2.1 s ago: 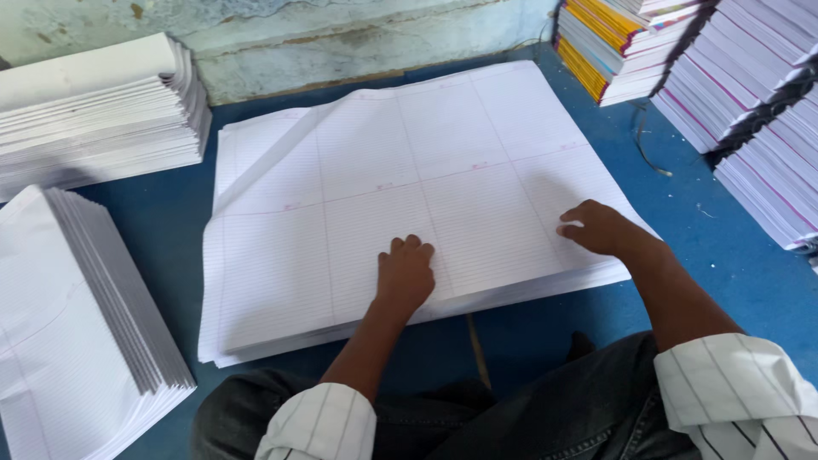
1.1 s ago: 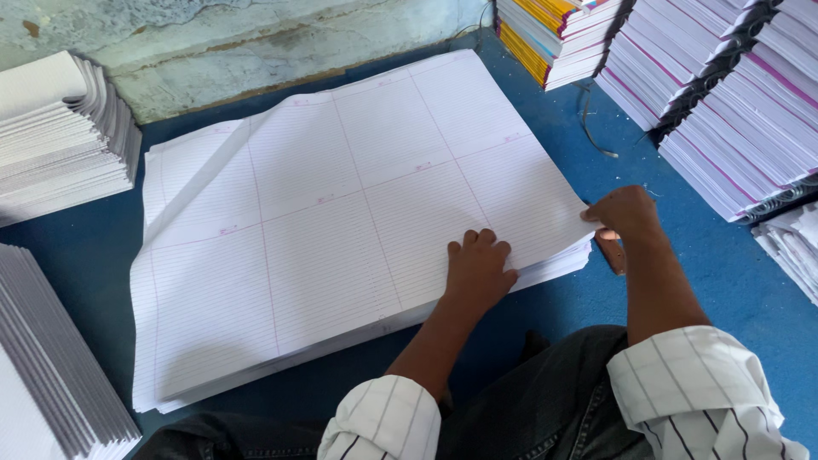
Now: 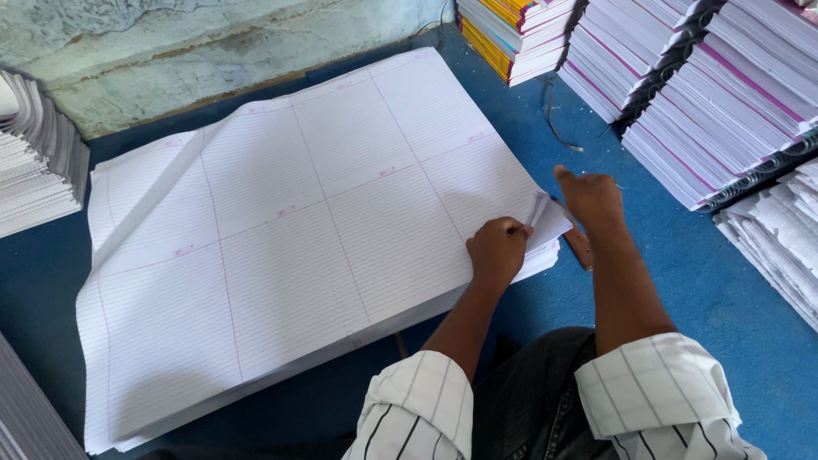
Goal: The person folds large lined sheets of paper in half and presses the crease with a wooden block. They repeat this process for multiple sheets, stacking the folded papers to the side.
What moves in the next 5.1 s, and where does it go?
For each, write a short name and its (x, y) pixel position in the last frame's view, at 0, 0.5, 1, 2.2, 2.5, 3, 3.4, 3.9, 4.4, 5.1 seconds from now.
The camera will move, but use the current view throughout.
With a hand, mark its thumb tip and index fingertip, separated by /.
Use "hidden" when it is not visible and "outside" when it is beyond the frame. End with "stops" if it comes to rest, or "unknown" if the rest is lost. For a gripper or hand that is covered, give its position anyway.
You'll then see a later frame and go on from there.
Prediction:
left hand: (530, 229)/(528, 238) (530, 226)/(528, 237) (517, 211)/(509, 201) (442, 166)/(458, 173) (428, 155)/(446, 165) (441, 140)/(441, 150) (474, 146)/(449, 151) (474, 149)/(450, 150) (474, 150)/(460, 144) (478, 169)/(473, 144)
right hand: (558, 169)/(569, 204) (552, 170)/(552, 211) (565, 219)/(563, 232) (552, 256)/(549, 250) stops

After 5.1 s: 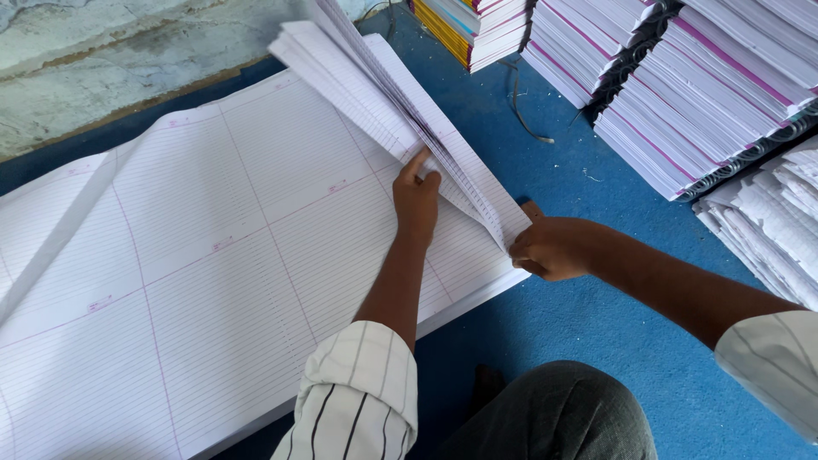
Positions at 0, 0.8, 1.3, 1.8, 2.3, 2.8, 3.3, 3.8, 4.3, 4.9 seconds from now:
left hand: (440, 176)/(433, 147) (443, 160)/(438, 152) (447, 170)/(436, 154) (441, 168)/(441, 156) (443, 164)/(447, 163) (444, 165)/(448, 174) (431, 156)/(438, 172) (421, 151)/(407, 141) (407, 152)/(414, 150) (489, 206)/(499, 210)
right hand: (522, 271)/(519, 265) (522, 273)/(519, 268) (521, 272)/(518, 268) (519, 271)/(514, 266) (522, 271)/(518, 268) (520, 271)/(521, 268) (484, 181)/(497, 200) (481, 155)/(497, 177) (494, 183)/(503, 191) (492, 190)/(504, 189)

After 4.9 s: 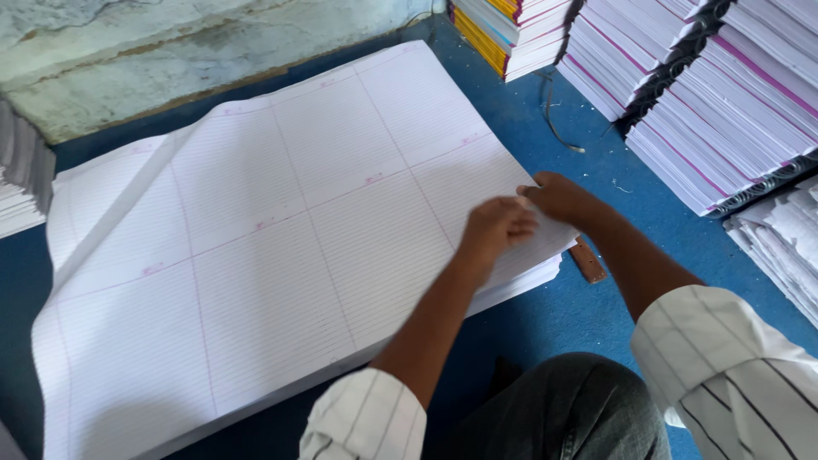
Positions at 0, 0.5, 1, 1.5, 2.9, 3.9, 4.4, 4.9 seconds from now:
left hand: (518, 201)/(527, 207) (509, 255)/(539, 277) (406, 292)/(423, 288) (288, 334)/(305, 326) (50, 408)/(71, 399) (57, 337)/(59, 349) (59, 337)/(69, 342) (59, 341)/(63, 343)
right hand: (521, 188)/(532, 189) (522, 197)/(523, 186) (526, 208)/(536, 188) (522, 208)/(536, 193) (525, 204)/(542, 195) (523, 158)/(528, 157) (531, 166)/(544, 169) (541, 164)/(558, 167)

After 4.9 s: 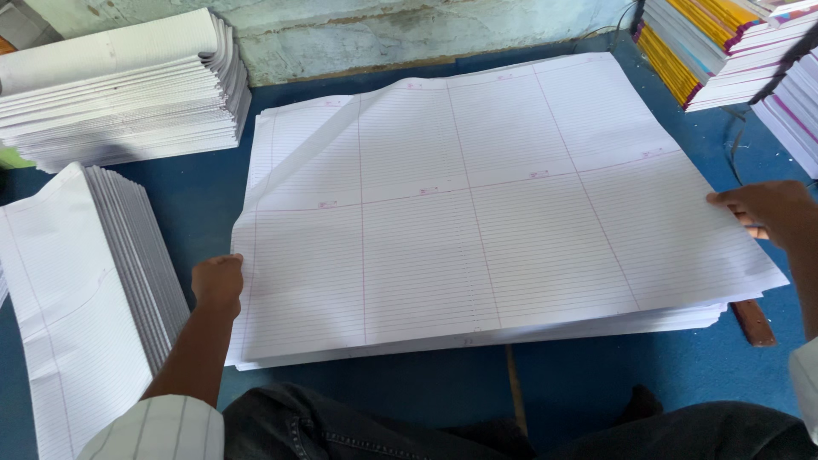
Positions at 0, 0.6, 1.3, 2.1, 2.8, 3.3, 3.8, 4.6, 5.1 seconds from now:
bunch of large lined paper sheets: (470, 188) (499, 185) (526, 183) (532, 184) (503, 195) (480, 197) (469, 197) (447, 195) (436, 197)
left hand: (239, 257)/(238, 260) (274, 249)/(273, 251) (302, 246)/(301, 251) (306, 247)/(304, 252) (309, 247)/(309, 252) (307, 246)/(310, 253) (306, 245)/(312, 255) (310, 245)/(310, 262) (329, 247)/(334, 243)
right hand: (713, 202)/(734, 210) (743, 191)/(760, 199) (776, 179)/(788, 190) (740, 172)/(765, 176) (643, 182)/(652, 184) (580, 193)/(588, 195) (523, 207)/(529, 214) (423, 232)/(433, 242) (380, 245)/(390, 258)

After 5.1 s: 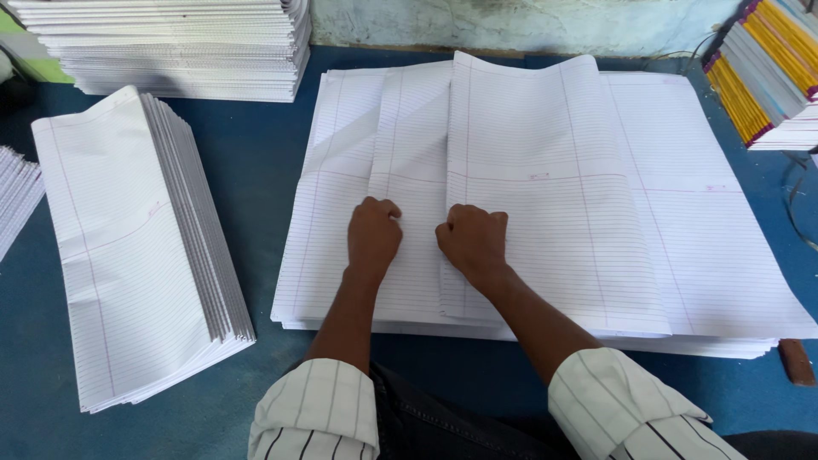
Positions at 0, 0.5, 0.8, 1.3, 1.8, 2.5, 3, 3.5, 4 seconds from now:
bunch of large lined paper sheets: (511, 189) (501, 187) (502, 188) (490, 187) (489, 189) (475, 186) stops
left hand: (391, 220)/(396, 217) (420, 199)/(406, 216) (410, 212)/(405, 214) (397, 210)/(388, 213) (388, 212)/(380, 218) (373, 210)/(364, 212) (365, 212)/(359, 211) (370, 212)/(362, 208) (359, 204)/(358, 210)
right hand: (447, 227)/(455, 241) (419, 224)/(426, 233) (411, 222)/(415, 231) (534, 203)/(539, 186) (567, 197)/(595, 197) (566, 198)/(586, 204) (565, 192)/(597, 190) (564, 194)/(580, 166) (559, 206)/(577, 172)

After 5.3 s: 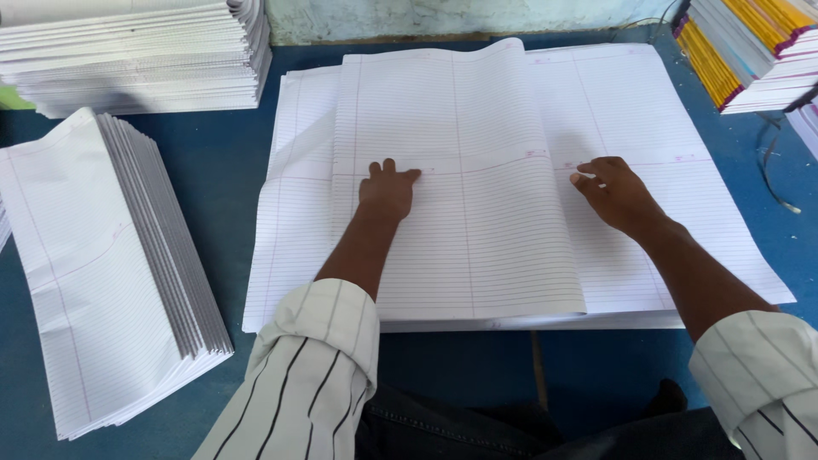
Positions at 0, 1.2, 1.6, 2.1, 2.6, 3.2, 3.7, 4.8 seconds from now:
brown wooden block: (769, 316) (769, 316) (774, 323) (799, 219) (632, 189) (576, 236) (574, 203) (538, 114)
left hand: (403, 192)/(417, 168) (453, 232)/(460, 181) (452, 232)/(461, 180) (455, 232)/(463, 181) (457, 231)/(464, 181) (458, 232)/(464, 181) (461, 231)/(464, 177) (459, 243)/(465, 182)
right hand: (576, 177)/(582, 172) (771, 287)/(778, 280) (732, 305)/(762, 293) (772, 236)/(781, 231) (618, 198)/(604, 168) (564, 245)/(549, 224) (568, 217)/(559, 195) (545, 135)/(545, 114)

